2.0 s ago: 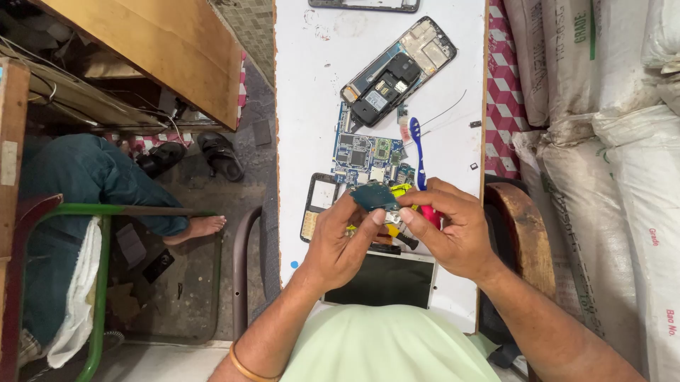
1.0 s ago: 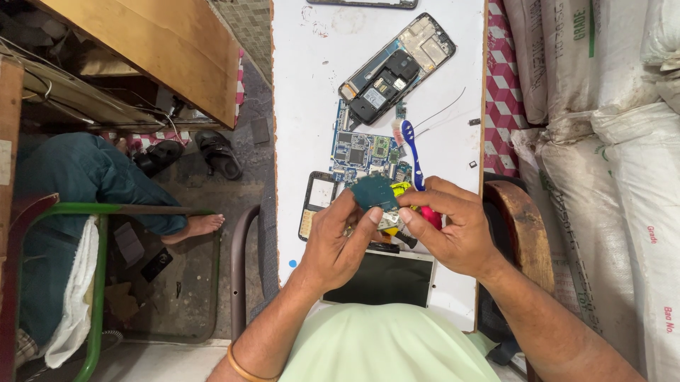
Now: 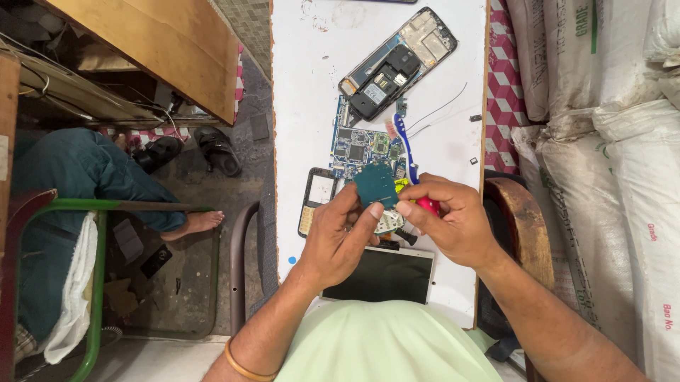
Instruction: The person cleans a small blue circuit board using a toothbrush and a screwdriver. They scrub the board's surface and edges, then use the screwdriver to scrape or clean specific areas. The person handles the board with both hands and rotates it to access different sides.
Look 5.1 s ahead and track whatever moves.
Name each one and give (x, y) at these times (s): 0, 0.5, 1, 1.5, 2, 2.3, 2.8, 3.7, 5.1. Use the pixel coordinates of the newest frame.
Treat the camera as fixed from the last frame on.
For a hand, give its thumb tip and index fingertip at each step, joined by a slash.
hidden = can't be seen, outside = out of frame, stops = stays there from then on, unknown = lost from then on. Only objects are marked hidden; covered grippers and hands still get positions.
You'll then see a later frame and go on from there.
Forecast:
blue and pink toothbrush: (413, 172) (413, 172) (409, 174) (409, 174) (410, 170) (406, 174) (409, 172) (432, 175) (421, 187)
left hand: (378, 206)/(385, 193) (377, 205)/(381, 185) (379, 204)/(378, 188) (378, 208)/(375, 173) (383, 211)/(373, 172) (374, 203)/(368, 171) (381, 209)/(374, 173) (378, 207)/(370, 168) (380, 210)/(373, 177)
right hand: (402, 208)/(399, 204) (401, 216)/(398, 205) (412, 198)/(398, 202) (399, 205)/(396, 203) (401, 206)/(400, 206) (402, 204)/(394, 200) (401, 209)/(399, 208) (398, 203)/(404, 181) (397, 199)/(399, 191)

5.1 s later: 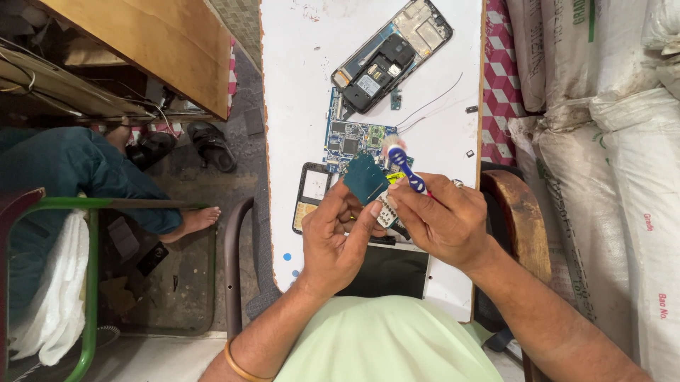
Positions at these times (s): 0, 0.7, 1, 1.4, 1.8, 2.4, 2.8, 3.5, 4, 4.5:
small blue circuit board with white keypad: (373, 191) (380, 196) (391, 198) (380, 195) (369, 195) (360, 198) (363, 200) (364, 202) (362, 200) (359, 195)
blue and pink toothbrush: (416, 184) (429, 182) (429, 179) (426, 179) (416, 189) (431, 193) (419, 191) (425, 156) (414, 160) (412, 165)
left hand: (375, 208)/(369, 174) (381, 210)/(365, 176) (390, 216)/(384, 181) (380, 209)/(367, 176) (381, 206)/(372, 173) (372, 207)/(369, 174) (375, 209)/(373, 172) (375, 213)/(376, 188) (375, 212)/(373, 183) (371, 202)/(366, 164)
right hand: (392, 196)/(394, 188) (401, 194)/(405, 187) (403, 194)/(413, 191) (398, 203)/(407, 198) (391, 205)/(402, 200) (400, 210)/(402, 200) (388, 210)/(390, 198) (407, 200)/(403, 195) (400, 204)/(396, 194) (400, 203)/(390, 192)

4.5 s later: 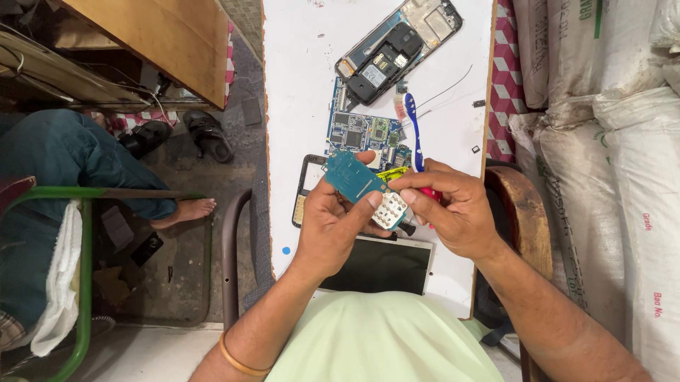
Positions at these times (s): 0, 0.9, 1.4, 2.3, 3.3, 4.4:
small blue circuit board with white keypad: (364, 189) (366, 193) (369, 197) (374, 197) stops
blue and pink toothbrush: (419, 159) (416, 173) (415, 165) (407, 165) stops
left hand: (377, 196)/(372, 157) (375, 200)/(379, 164) (381, 208)/(383, 169) (384, 209)/(386, 168) (388, 214)/(395, 178) (385, 210)/(391, 173)
right hand: (407, 197)/(397, 186) (402, 207)/(392, 193) (403, 209)/(396, 198) (403, 206)/(400, 199) (404, 215)/(405, 209) (405, 206)/(403, 206)

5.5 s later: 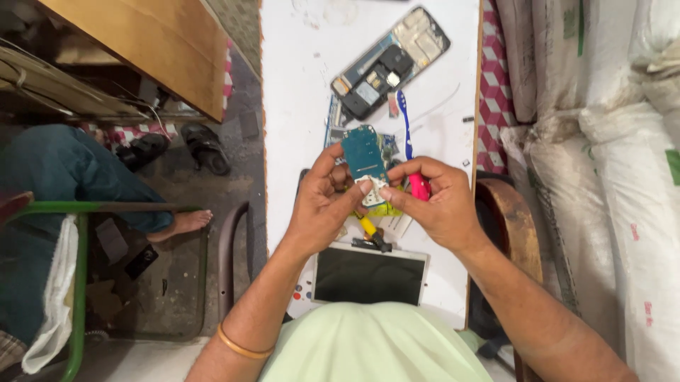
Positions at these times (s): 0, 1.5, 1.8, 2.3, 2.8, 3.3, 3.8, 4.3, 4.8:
small blue circuit board with white keypad: (367, 167) (354, 170) (354, 170) (361, 174) (356, 169) (363, 170) (370, 181) (362, 172) (358, 172)
blue and pink toothbrush: (409, 150) (391, 146) (389, 149) (386, 158) (410, 146) (410, 153) (417, 164) (417, 171) (423, 167)
left hand: (365, 187)/(357, 145) (359, 186)/(343, 147) (356, 185)/(336, 142) (362, 192)/(345, 147) (359, 187)/(335, 145) (367, 195)/(345, 149) (371, 200)/(363, 164) (361, 198)/(350, 160) (362, 187)/(349, 158)
right hand: (384, 195)/(389, 179) (380, 182)/(375, 175) (379, 186)/(373, 177) (388, 180)/(379, 187) (388, 184)/(385, 164) (387, 189)/(387, 176) (389, 191)/(396, 184) (385, 193)/(388, 185) (382, 193)/(393, 182)

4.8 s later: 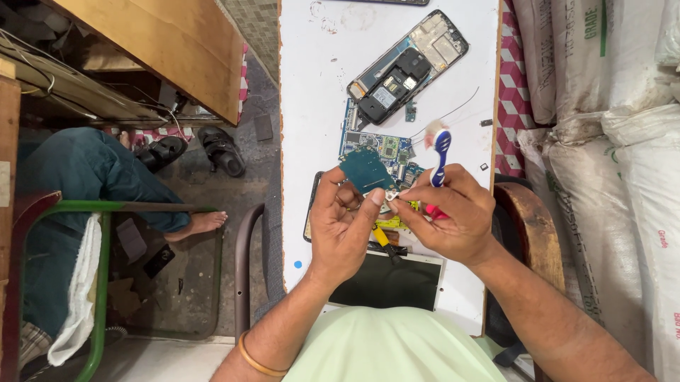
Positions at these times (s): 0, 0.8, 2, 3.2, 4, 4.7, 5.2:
blue and pink toothbrush: (438, 177) (439, 179) (420, 180) (417, 167) (412, 163) (415, 154) (412, 151)
right hand: (396, 202)/(407, 192) (395, 206)/(407, 191) (390, 208)/(394, 190) stops

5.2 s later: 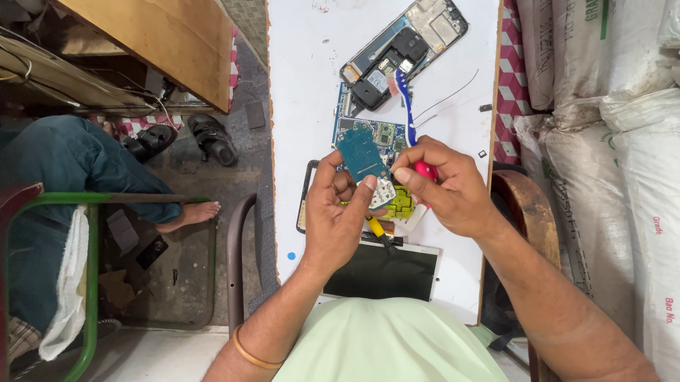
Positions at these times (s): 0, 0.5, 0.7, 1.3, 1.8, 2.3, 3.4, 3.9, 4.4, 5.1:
small blue circuit board with white keypad: (367, 168) (366, 167) (366, 166) (359, 163) (358, 163) (317, 155) (318, 154) (326, 156) stops
blue and pink toothbrush: (411, 134) (405, 137) (403, 137) (409, 134) (401, 143) (398, 135) stops
yellow and black screwdriver: (375, 225) (375, 225) (375, 225) (375, 225) (375, 225) (375, 225) (432, 183) (424, 182) stops
left hand: (370, 179)/(358, 146) (370, 179)/(360, 144) (368, 178)/(359, 141) (362, 176)/(350, 140) (361, 180)/(347, 143) (325, 166)/(307, 133) (324, 167)/(307, 132) (332, 171)/(317, 136) stops
right hand: (400, 176)/(396, 173) (395, 173)/(389, 173) (399, 170)/(389, 172) (400, 175)/(392, 153) (400, 176)/(394, 169) (405, 166)/(400, 144) (439, 184)/(454, 173) (432, 187)/(439, 172) stops

